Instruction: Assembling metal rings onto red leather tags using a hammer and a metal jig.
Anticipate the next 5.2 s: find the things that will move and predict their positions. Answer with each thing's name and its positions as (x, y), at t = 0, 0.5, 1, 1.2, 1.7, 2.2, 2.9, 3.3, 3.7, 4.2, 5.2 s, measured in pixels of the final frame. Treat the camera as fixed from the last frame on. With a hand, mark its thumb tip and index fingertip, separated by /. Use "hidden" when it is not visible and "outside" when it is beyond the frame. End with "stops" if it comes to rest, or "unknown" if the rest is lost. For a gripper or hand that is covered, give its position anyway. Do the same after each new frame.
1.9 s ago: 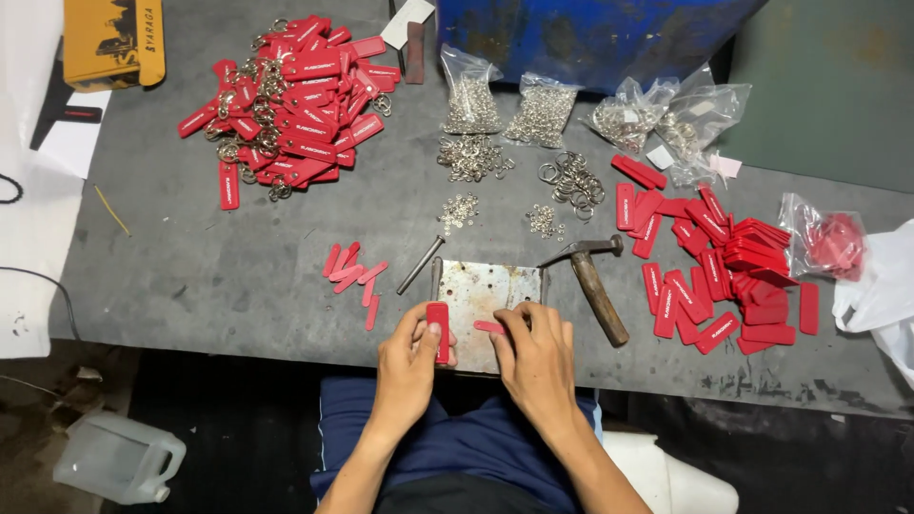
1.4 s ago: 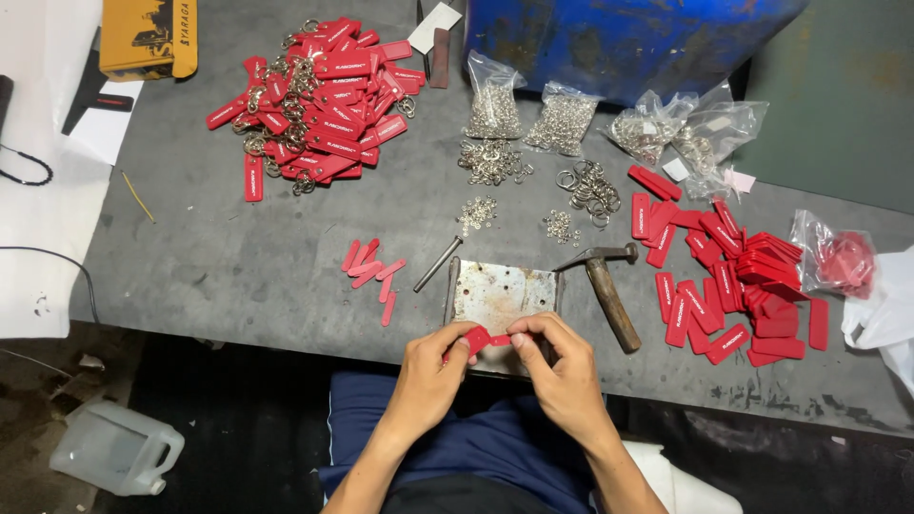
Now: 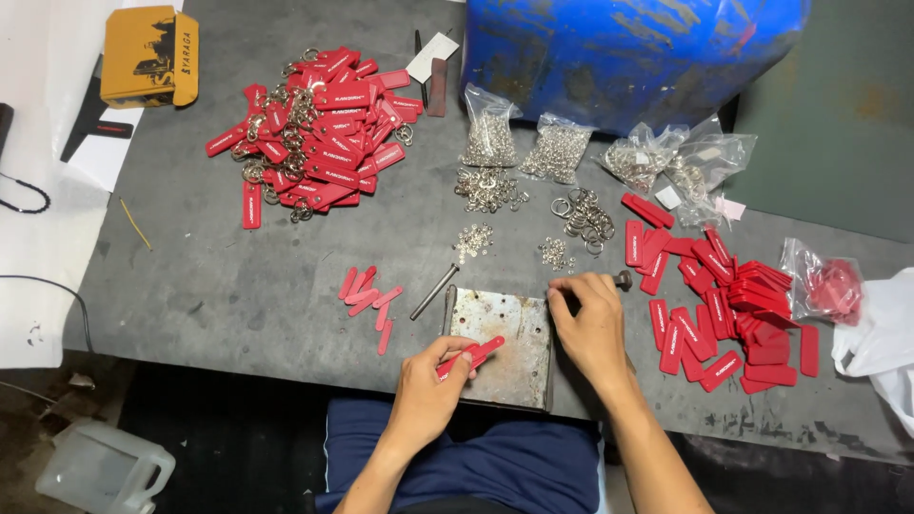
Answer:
red leather tag: (457, 363) (459, 337) (461, 336) (465, 340) (464, 346) (481, 344) (489, 343) (472, 345) (467, 332) (462, 329) (444, 318)
narrow red leather strip: (490, 347) (490, 320) (490, 318) (495, 321) (496, 325) (501, 334) (504, 335) (496, 335) (493, 315) (490, 310) (465, 298)
left hand: (465, 357)/(476, 351) (466, 330)/(476, 327) (469, 328)/(477, 324) (472, 332)/(480, 326) (473, 339)/(480, 331) (472, 345)/(486, 337) (485, 349)/(493, 341) (481, 342)/(490, 342) (473, 328)/(485, 335) (468, 323)/(479, 332) (445, 314)/(458, 318)
right hand: (553, 290)/(551, 286) (549, 267)/(550, 267) (515, 322)/(517, 318) (495, 343)/(490, 335) (482, 343)/(478, 339) (485, 346)/(501, 316) (507, 330)/(507, 343) (501, 324)/(501, 332) (592, 249)/(588, 241) (583, 253)/(580, 246) (528, 208)/(522, 208)

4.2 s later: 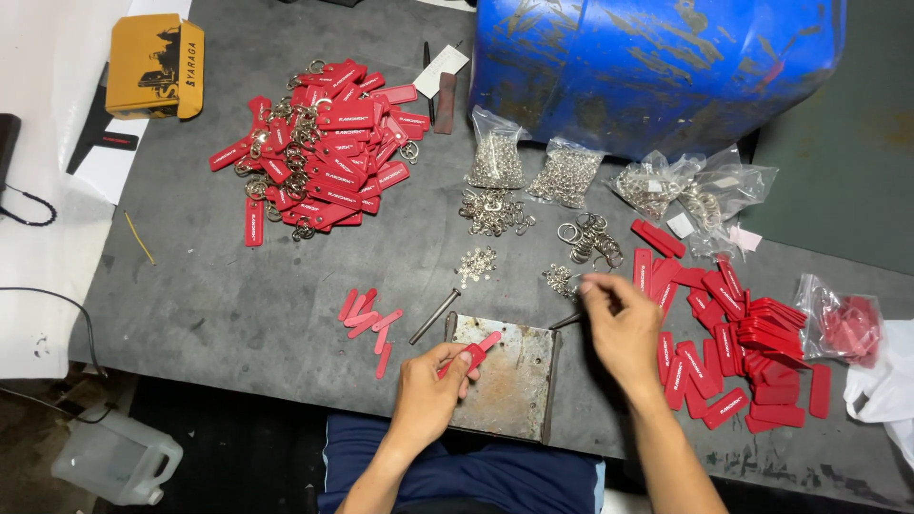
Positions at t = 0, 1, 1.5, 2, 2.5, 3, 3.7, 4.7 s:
red leather tag: (460, 360) (442, 348) (453, 372) (464, 392) (466, 398) (472, 402) (470, 405) (487, 411)
narrow red leather strip: (488, 341) (464, 329) (481, 352) (496, 372) (496, 381) (494, 395) (491, 397) (495, 406)
metal key ring with clasp: hidden hidden (498, 352) (491, 381) (493, 396) (502, 392) (500, 396) (520, 408)
left hand: (466, 354)/(477, 363) (443, 345)/(456, 348) (459, 365)/(471, 371) (471, 387)/(486, 389) (474, 393)/(483, 403) (479, 400)/(491, 404) (475, 399)/(488, 405) (485, 406)/(482, 430)
right hand: (587, 286)/(584, 279) (533, 235)/(527, 234) (501, 344)/(493, 344) (495, 373)/(483, 361) (492, 403)/(492, 363) (508, 388)/(498, 389) (506, 401)/(492, 390) (496, 408)/(500, 404)

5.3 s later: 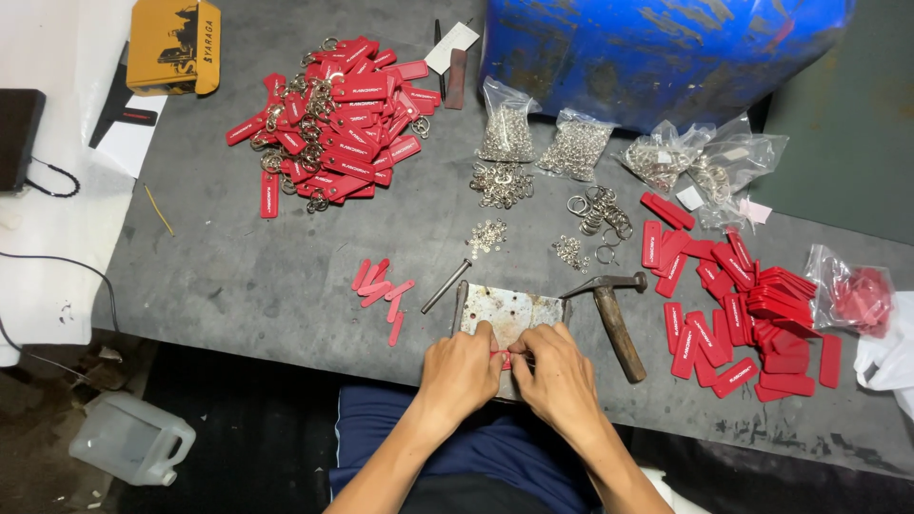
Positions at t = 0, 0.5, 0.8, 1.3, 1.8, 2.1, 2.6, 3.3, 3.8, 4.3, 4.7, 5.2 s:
metal punch rod: (447, 286) (447, 286) (447, 286) (447, 286) (447, 286) (447, 286) (447, 286) (447, 286) (447, 286) (444, 269) (496, 320) (509, 325)
red leather tag: (498, 358) (495, 358) (496, 357) (496, 357) (491, 358) (492, 358) (495, 356) (499, 350) (491, 347) (488, 337) (504, 332) (510, 332)
narrow red leather strip: (507, 358) (512, 358) (513, 356) (513, 357) (502, 358) (502, 356) (503, 356) (513, 350) (507, 349) (512, 339) hidden hidden
metal key ring with clasp: (531, 363) (530, 356) (531, 356) (532, 356) hidden hidden hidden (531, 348) (530, 344) (529, 340) (528, 334) (528, 333)
left hand: (495, 355)/(481, 344) (498, 355)/(487, 347) (500, 354)/(489, 345) (499, 355)/(489, 345) (498, 357)/(490, 348) (499, 355)/(489, 349) (493, 360)/(488, 353) (495, 353)/(494, 350) (493, 358)/(494, 358) (439, 293)/(434, 288) (508, 327)/(514, 327) (502, 326)/(518, 327)
right hand: (518, 355)/(521, 358) (526, 309)/(530, 313) (495, 254)/(496, 250) (506, 246)/(507, 246) (510, 357)/(510, 355) (511, 359)/(512, 358) (504, 358)/(521, 346) (523, 356)/(520, 344) (512, 356)/(512, 342) (513, 343)/(517, 329) stops

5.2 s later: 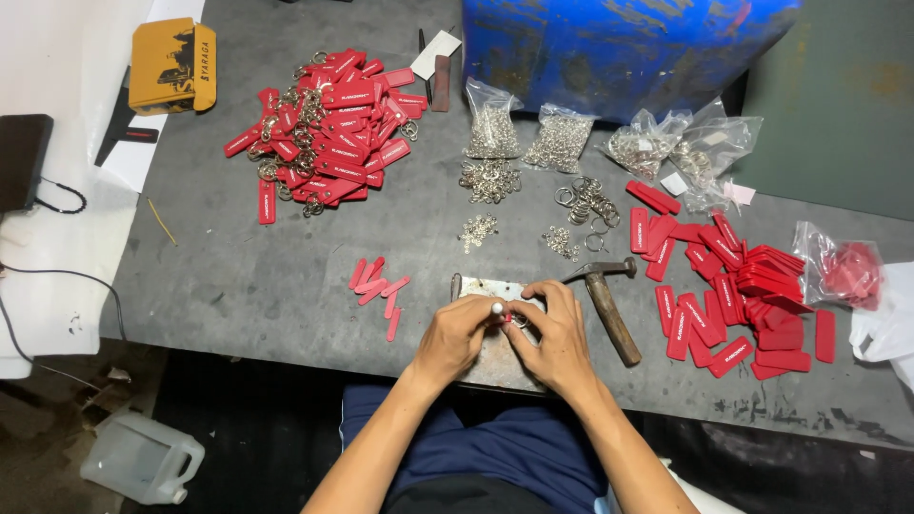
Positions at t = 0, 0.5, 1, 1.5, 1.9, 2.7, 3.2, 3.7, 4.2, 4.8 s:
hammer with wooden handle: (610, 310) (604, 305) (613, 380) (553, 338) (612, 313) stops
metal punch rod: (498, 310) (505, 308) (504, 310) (500, 314) (444, 261) (437, 280) stops
red leather tag: (501, 320) hidden hidden hidden (478, 316) (506, 352) (500, 360) (507, 360) (495, 351) (463, 310)
narrow red leather strip: hidden hidden hidden hidden (501, 317) (512, 339) (519, 354) (524, 354) (478, 329) (433, 311)
metal key ring with clasp: (520, 320) (515, 319) (515, 319) (515, 319) (515, 319) (530, 349) (533, 349) (536, 348) (470, 308) (419, 310)
left hand: (492, 313)/(507, 313) (493, 308)/(509, 308) (470, 317)/(500, 308) (478, 318)/(505, 310) (441, 277)/(434, 279) (510, 356)/(523, 359) (511, 362)/(521, 356) (515, 359)/(524, 367) (462, 316)/(472, 322) (410, 316)/(410, 312)
right hand: (507, 326)/(509, 311) (595, 321)/(624, 309) (585, 385)/(596, 357) (548, 379)/(568, 400) (607, 340)/(625, 314) (530, 345)/(524, 341) (544, 352)/(537, 326) (546, 341)/(537, 358) (492, 369)/(484, 377) (470, 311)/(474, 335)

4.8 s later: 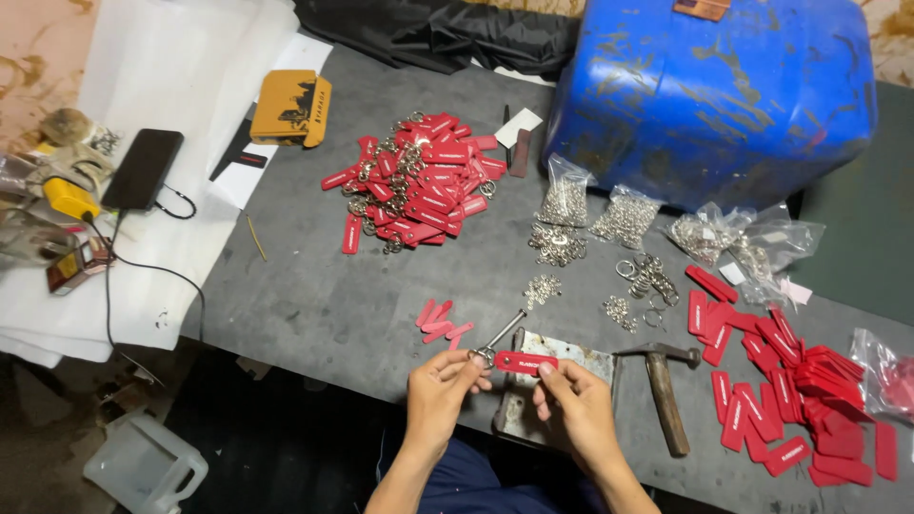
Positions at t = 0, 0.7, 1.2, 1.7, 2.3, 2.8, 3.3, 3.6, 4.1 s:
red leather tag: (524, 364) (456, 242) stops
metal key ring with clasp: (481, 357) (424, 250) stops
red leather tag: hidden hidden (750, 410) (716, 415) (471, 386) (412, 378) (524, 411) (543, 413) (560, 430)
narrow red leather strip: (458, 331) (458, 331) (458, 331) (458, 331) (458, 331) (463, 335) (564, 397) (584, 417) (596, 428)
left hand: (483, 362)/(481, 358) (426, 306)/(434, 294) (590, 409)/(603, 407) (606, 410)/(615, 395) (473, 386)/(484, 388) (439, 373)/(427, 385) (525, 382)/(517, 387) (564, 403)/(560, 407) (591, 430)/(589, 441)
right hand: (542, 366)/(543, 390) (534, 345)/(526, 337) (722, 424)/(723, 416) (735, 431)/(737, 430) (528, 382)/(524, 378) (473, 339)/(477, 343) (572, 416)/(573, 417) (595, 438)/(594, 435) (605, 432)/(605, 428)

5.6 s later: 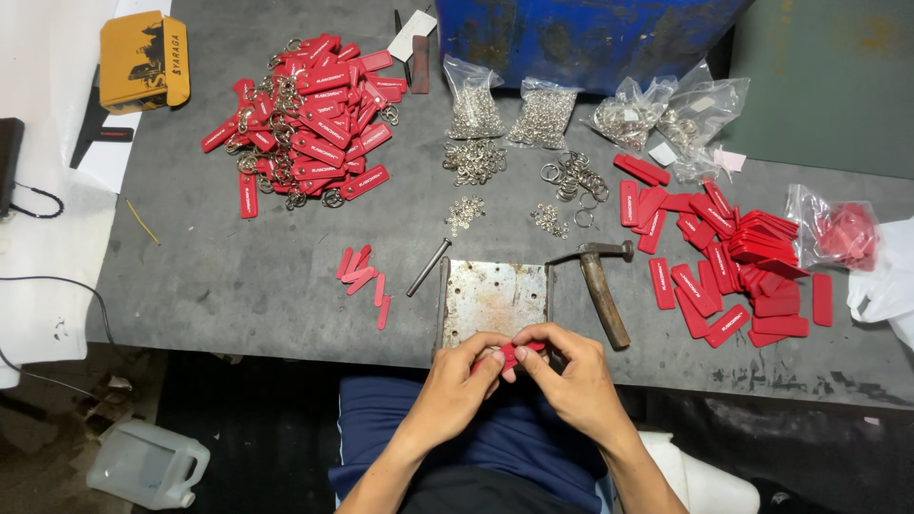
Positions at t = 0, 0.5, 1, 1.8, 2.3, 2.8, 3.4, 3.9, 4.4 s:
red leather tag: (494, 358) (489, 357) (462, 331) (471, 313) (474, 319) (484, 330) (497, 331) (503, 333) (487, 348)
narrow red leather strip: (530, 347) (526, 343) (492, 310) (500, 289) (502, 296) (515, 305) (517, 317) (519, 320) (517, 333)
left hand: (502, 355)/(515, 351) (504, 352)/(512, 351) (468, 323)/(479, 321) (480, 304)/(492, 300) (481, 311)/(493, 307) (495, 322)/(499, 314) (485, 337)/(502, 326) (501, 343)/(502, 323) (506, 341)/(508, 341)
right hand: (518, 349)/(515, 344) (516, 347)/(512, 341) (603, 234)/(601, 232) (574, 233)/(571, 241) (570, 244)/(566, 241) (506, 326)/(505, 323) (504, 334)/(523, 302) (517, 325)/(515, 308) (524, 335)/(520, 334)

